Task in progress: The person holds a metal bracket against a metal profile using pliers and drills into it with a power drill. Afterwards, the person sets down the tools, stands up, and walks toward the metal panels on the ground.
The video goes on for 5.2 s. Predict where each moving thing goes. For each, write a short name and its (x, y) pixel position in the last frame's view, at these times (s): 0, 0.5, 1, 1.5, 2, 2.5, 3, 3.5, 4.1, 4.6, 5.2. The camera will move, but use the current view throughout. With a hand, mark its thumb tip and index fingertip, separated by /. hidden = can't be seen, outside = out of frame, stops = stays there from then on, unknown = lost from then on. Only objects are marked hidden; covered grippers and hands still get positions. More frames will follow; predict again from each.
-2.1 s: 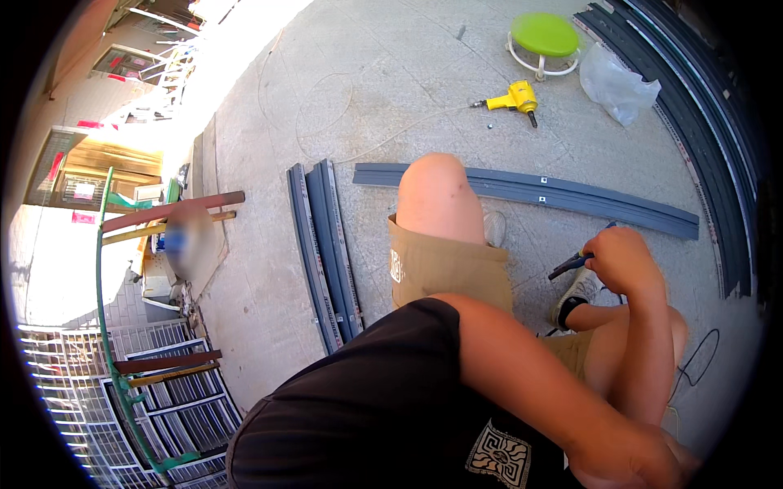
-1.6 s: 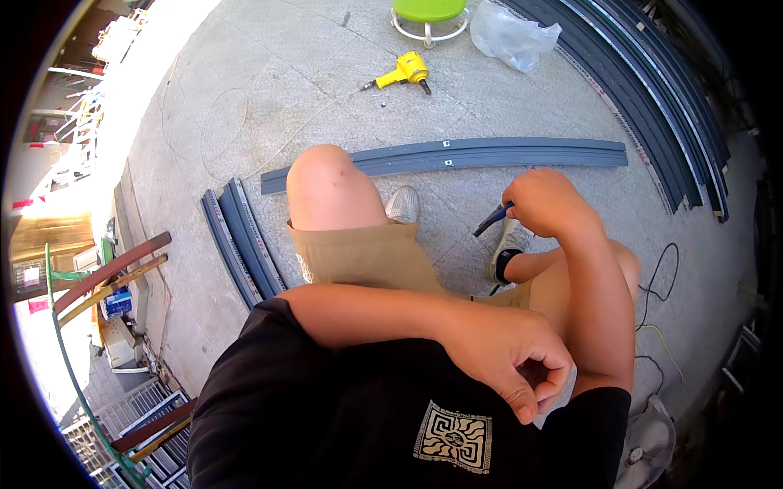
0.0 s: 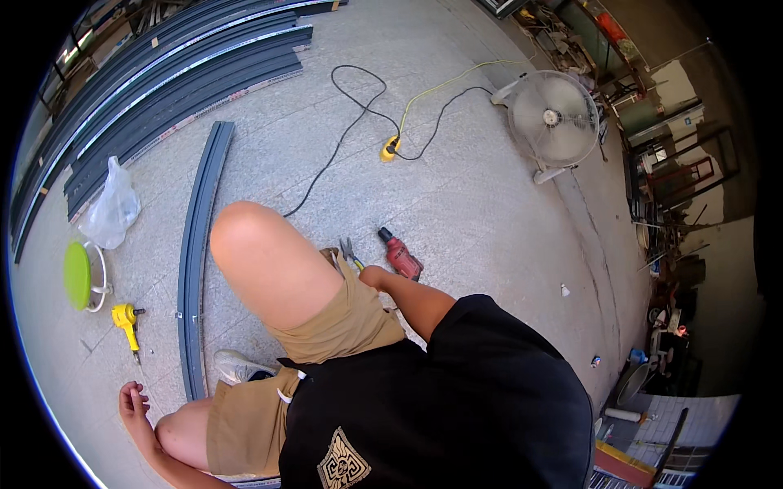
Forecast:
left hand: (132, 387)/(135, 384) (149, 381)/(144, 369) (192, 359)/(190, 348) (195, 337)/(199, 339) unknown
right hand: (359, 287)/(366, 284) (257, 184)/(256, 175) (271, 261)/(263, 244) (251, 230)/(251, 224) (227, 266)/(239, 263) (466, 235)/(473, 246) (364, 30)/(361, 49) (427, 91)/(435, 102) outside outside outside

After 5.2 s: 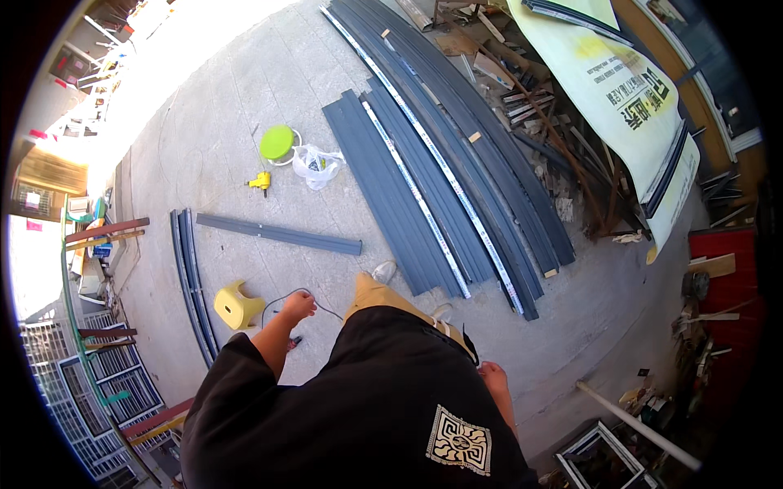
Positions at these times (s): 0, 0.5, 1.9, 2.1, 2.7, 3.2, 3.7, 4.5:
left hand: (314, 297)/(315, 299) (365, 367)/(362, 368) (351, 334)/(354, 334) (344, 336)/(348, 337) (349, 322)/(351, 323) (342, 333)/(346, 335) (346, 348)/(349, 348) (389, 369)/(391, 369)
right hand: (482, 361)/(480, 361) (530, 346)/(528, 347) (506, 308)/(505, 311) (502, 323)/(501, 326) (509, 326)/(507, 328) (504, 310)/(503, 313) (500, 304)/(499, 308) (532, 356)/(531, 359)

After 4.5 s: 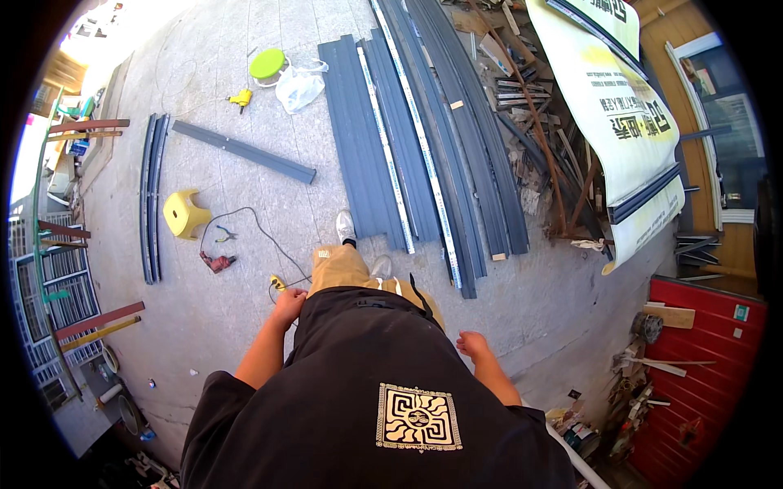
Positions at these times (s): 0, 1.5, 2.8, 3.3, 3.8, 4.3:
left hand: (304, 293)/(306, 296) (302, 243)/(304, 244) (361, 306)/(360, 306) (358, 304)/(357, 305) (359, 300)/(359, 300) (360, 307)/(359, 307)
right hand: (459, 328)/(457, 332) (454, 283)/(452, 285) (497, 292)/(495, 295) (487, 312)/(485, 316) (488, 299)/(486, 302) (489, 309)/(487, 312)

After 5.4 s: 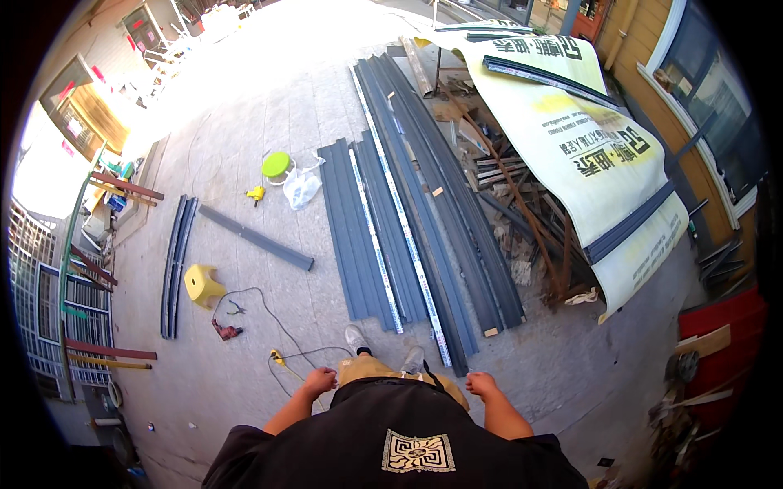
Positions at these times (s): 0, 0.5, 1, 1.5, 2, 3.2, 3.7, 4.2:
left hand: (334, 371)/(336, 372) (334, 376)/(335, 377) (330, 381)/(332, 381) (327, 369)/(329, 371) (327, 348)/(327, 353) (356, 403)/(354, 403) (376, 398)/(376, 392) (376, 397)/(378, 391)
right hand: (465, 371)/(464, 375) (464, 370)/(464, 374) (463, 375)/(463, 381) (457, 364)/(457, 369) (455, 375)/(455, 380) (484, 430)/(483, 433) (462, 394)/(468, 394) (465, 377)/(473, 375)

